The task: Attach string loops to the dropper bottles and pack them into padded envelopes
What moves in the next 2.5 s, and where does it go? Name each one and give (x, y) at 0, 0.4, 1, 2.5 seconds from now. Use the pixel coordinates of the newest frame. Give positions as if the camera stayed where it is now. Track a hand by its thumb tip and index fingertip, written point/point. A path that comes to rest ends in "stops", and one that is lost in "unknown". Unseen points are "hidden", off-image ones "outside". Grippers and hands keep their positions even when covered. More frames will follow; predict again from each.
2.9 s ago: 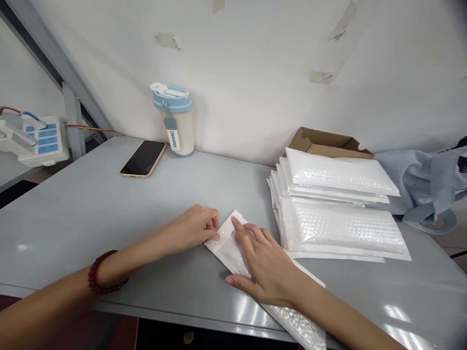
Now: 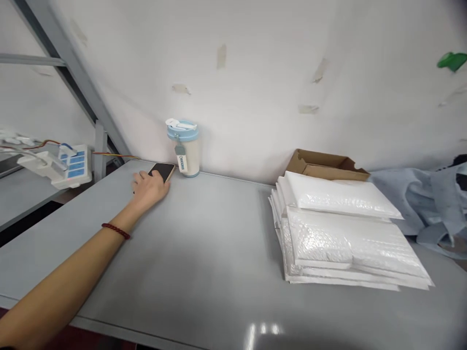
smartphone in a beige case: (158, 178) (152, 179) (211, 223) (238, 226)
left hand: (171, 182)/(157, 177) (172, 176)/(160, 174) (224, 220)/(210, 200) (232, 233)/(242, 222)

